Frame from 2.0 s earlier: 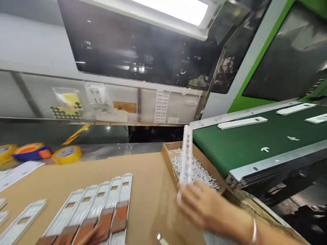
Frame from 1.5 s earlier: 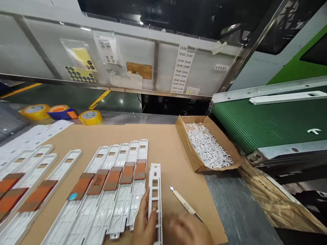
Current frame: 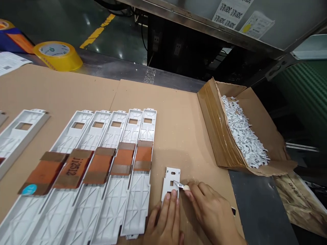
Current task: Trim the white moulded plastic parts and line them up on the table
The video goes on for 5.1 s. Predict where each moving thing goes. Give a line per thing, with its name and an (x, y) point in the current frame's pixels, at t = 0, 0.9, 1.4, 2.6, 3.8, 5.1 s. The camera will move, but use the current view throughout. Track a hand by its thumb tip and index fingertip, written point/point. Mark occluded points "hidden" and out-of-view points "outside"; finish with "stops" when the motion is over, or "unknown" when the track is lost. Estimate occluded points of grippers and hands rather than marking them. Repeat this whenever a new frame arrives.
white slotted plastic part: (170, 197) (170, 197) (171, 196) (171, 195) (184, 213) (177, 204)
cream-handled trimming knife: (186, 188) (183, 180) (189, 169) (190, 142) outside (199, 204)
left hand: (179, 223)/(179, 200) (180, 224)/(179, 201) (179, 223)/(180, 202) (180, 221)/(179, 201) outside/(188, 222) (171, 236)/(172, 241)
right hand: (190, 191)/(189, 192) (187, 184)/(193, 189) (185, 174)/(191, 177) (184, 164)/(187, 165) outside/(271, 244) (200, 206)/(197, 203)

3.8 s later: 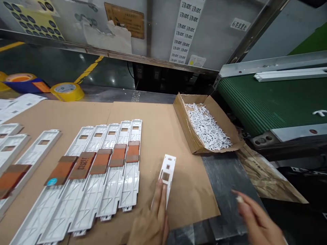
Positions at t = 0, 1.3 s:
cream-handled trimming knife: (241, 200) (173, 176)
left hand: (161, 211)/(166, 188) (158, 206)/(160, 211)
right hand: (227, 204)/(223, 193) (174, 177)/(176, 180)

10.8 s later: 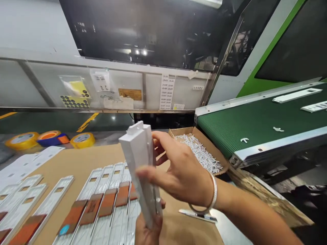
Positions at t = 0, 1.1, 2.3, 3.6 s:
cream-handled trimming knife: (198, 216) outside outside outside
long white plastic part with square hole: (143, 174) (95, 242) (101, 238) outside
left hand: (152, 219)/(156, 208) (89, 240)/(102, 226) (95, 237)/(108, 224) outside/(106, 234)
right hand: (141, 167)/(148, 143) outside outside outside

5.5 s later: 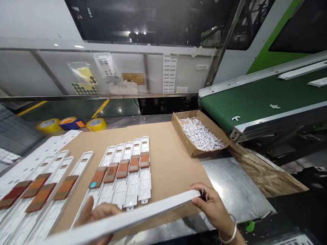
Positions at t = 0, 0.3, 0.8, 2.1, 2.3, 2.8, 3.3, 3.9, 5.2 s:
cream-handled trimming knife: (204, 195) (169, 213) (164, 223) (154, 224) (154, 226) (165, 223) (167, 210) (159, 209) (161, 211)
long white plastic part with square hole: (123, 220) (117, 182) (127, 176) (126, 176) (126, 177) (122, 171) (122, 182) (107, 183) (109, 182)
left hand: (99, 205)/(113, 193) (135, 190)/(133, 182) (135, 176)/(133, 179) (134, 178)/(132, 182) (134, 179)/(132, 182) (133, 181)/(128, 173) (131, 182)/(125, 179) (134, 184)/(116, 182) (137, 184)/(119, 182)
right hand: (190, 195)/(188, 190) (160, 211)/(159, 199) (167, 227)/(163, 235) (156, 224)/(161, 242) (156, 226)/(161, 242) (166, 223)/(165, 240) (169, 218)/(164, 201) (162, 218)/(158, 201) (165, 221)/(162, 201)

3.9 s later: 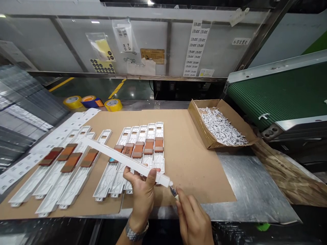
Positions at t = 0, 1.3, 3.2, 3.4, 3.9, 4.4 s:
cream-handled trimming knife: (176, 195) (178, 197) (200, 164) (197, 158) (190, 158) (188, 157)
long white plastic part with square hole: (128, 162) (130, 161) (184, 167) (184, 165) (182, 172) (182, 173)
left hand: (154, 168)/(135, 162) (157, 168)/(138, 163) (183, 190)/(189, 177) (188, 180)/(188, 167) (184, 179)/(186, 178) (184, 180)/(185, 178)
right hand: (179, 204)/(176, 187) (181, 207)/(180, 189) (202, 167)/(198, 159) (199, 159)/(196, 155) (191, 156)/(193, 161) (189, 154)/(192, 161)

